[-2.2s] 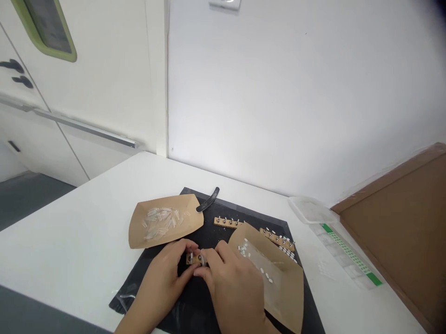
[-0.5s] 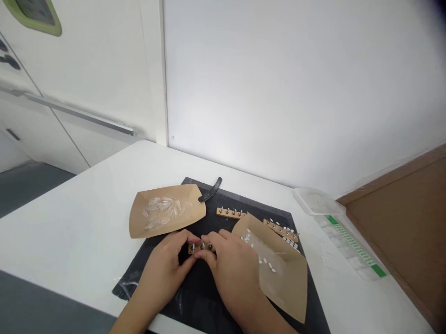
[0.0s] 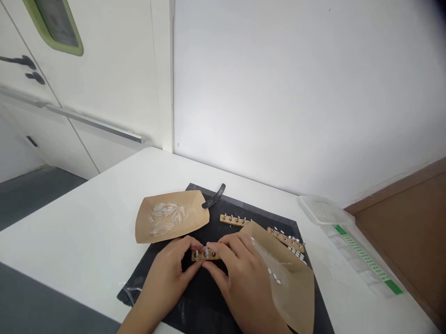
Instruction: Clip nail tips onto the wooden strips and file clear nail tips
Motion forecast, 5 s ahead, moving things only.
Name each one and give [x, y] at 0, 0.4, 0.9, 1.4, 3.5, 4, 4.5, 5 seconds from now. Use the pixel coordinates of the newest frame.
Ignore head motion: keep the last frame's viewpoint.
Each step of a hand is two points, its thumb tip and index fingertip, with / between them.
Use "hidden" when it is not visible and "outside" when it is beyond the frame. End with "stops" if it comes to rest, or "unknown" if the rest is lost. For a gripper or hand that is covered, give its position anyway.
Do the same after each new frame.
clear nail tip: hidden hidden hidden hidden hidden hidden [258, 292] [292, 304]
left hand: [198, 258]/[202, 255] [199, 257]/[202, 254] [200, 256]/[202, 252] [201, 255]/[202, 254] [195, 260]/[199, 249] [198, 263]/[198, 249] [240, 297]/[245, 285] [279, 310]/[287, 314]
right hand: [208, 261]/[207, 248] [208, 260]/[206, 253] [210, 253]/[208, 262] [209, 250]/[212, 265] unknown

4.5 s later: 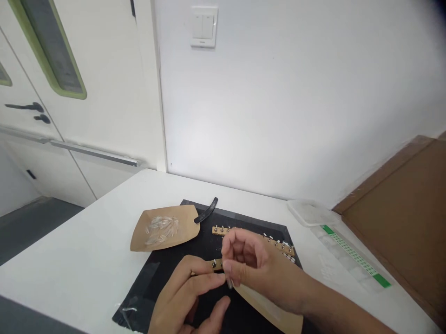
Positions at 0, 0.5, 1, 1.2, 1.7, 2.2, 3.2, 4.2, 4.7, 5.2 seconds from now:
black nail file: [206, 213] [206, 213] [206, 213] [206, 213] [209, 210] [236, 212] [260, 257] [264, 262] [263, 264] [261, 261]
clear nail tip: [229, 281] [261, 291] [266, 252] [273, 242] [274, 245] [278, 252] [268, 250] [276, 251] [272, 260] [269, 255]
left hand: [220, 293]/[223, 281] [252, 299]/[260, 302] [246, 245]/[235, 232] [216, 211]/[208, 208] [207, 216]/[202, 219] [235, 216]/[229, 223] [266, 261]/[265, 285] [269, 268]/[269, 293] [266, 267]/[262, 296] [264, 265]/[262, 292]
right hand: [219, 268]/[227, 258] [270, 297]/[255, 286] [271, 249]/[271, 259] [277, 242]/[278, 252] [281, 244]/[282, 255] [284, 254]/[285, 262] [275, 251]/[275, 257] [281, 253]/[283, 261] [277, 260]/[280, 269] [275, 258]/[281, 273]

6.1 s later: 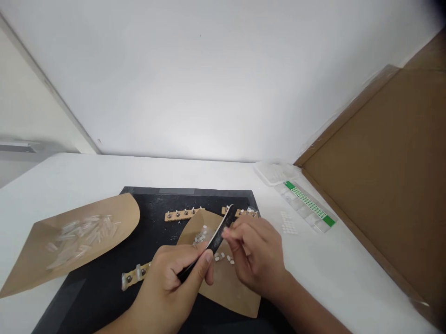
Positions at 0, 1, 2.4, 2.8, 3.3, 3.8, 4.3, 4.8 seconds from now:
black nail file: [211, 245] [216, 246] [216, 234] [213, 229] [212, 231] [213, 234] [213, 237] [215, 237]
left hand: [212, 255]/[205, 291] [214, 257]/[214, 282] [208, 250]/[222, 227] [205, 245]/[218, 222] [205, 245]/[218, 223] [207, 251]/[222, 227] [209, 251]/[226, 235] [208, 252]/[227, 236]
right hand: [230, 234]/[233, 250] [231, 235]/[232, 245] [236, 235]/[225, 240] [233, 237]/[230, 241] [231, 240]/[228, 243] [229, 237]/[220, 237] [228, 240]/[225, 246] [227, 238]/[225, 246]

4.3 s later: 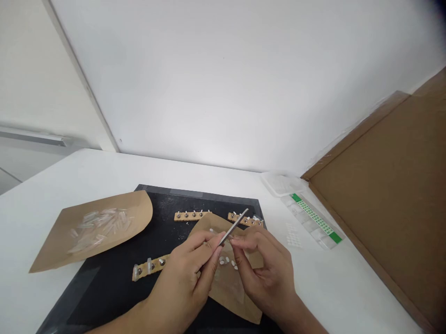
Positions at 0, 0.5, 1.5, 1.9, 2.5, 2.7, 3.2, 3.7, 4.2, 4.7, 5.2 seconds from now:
clear nail tip: [230, 240] [230, 239] [229, 239] [230, 236] [221, 248] [228, 237] [228, 237] [225, 244] [225, 245] [222, 247] [225, 239]
right hand: [237, 244]/[234, 248] [236, 241]/[234, 249] [237, 241]/[234, 245] [237, 237]/[238, 242] [227, 246]/[235, 261] [231, 242]/[244, 257] [231, 241]/[246, 256] [231, 244]/[249, 260] [232, 244]/[249, 261] [230, 244]/[248, 261] [232, 241]/[246, 255]

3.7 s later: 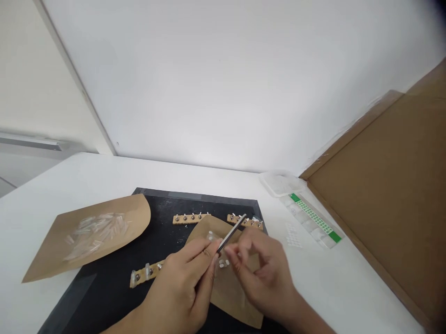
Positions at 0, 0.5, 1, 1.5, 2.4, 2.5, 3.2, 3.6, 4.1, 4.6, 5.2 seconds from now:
black nail file: [222, 244] [223, 244] [222, 246] [223, 238] [168, 193] [168, 195] [165, 206] stops
clear nail tip: [225, 248] [225, 249] [222, 251] [224, 243] [235, 240] [234, 240] [228, 248] [225, 250] [223, 260] [227, 266] [211, 260]
left hand: [214, 260]/[234, 245] [214, 263]/[235, 246] [213, 261]/[234, 245] [210, 253]/[229, 236] [163, 202]/[165, 197] [164, 202]/[165, 198] [226, 248]/[230, 249] [226, 247]/[224, 248] [223, 250]/[219, 228] [228, 264]/[220, 237] [197, 218]/[201, 218]
right hand: [231, 247]/[249, 263] [232, 247]/[249, 265] [230, 247]/[249, 265] [232, 244]/[246, 258] [237, 242]/[239, 236] [236, 242]/[238, 238] [229, 249]/[230, 252] [227, 252]/[232, 251] [211, 273]/[222, 254] [213, 285]/[226, 263] [208, 269]/[214, 254]

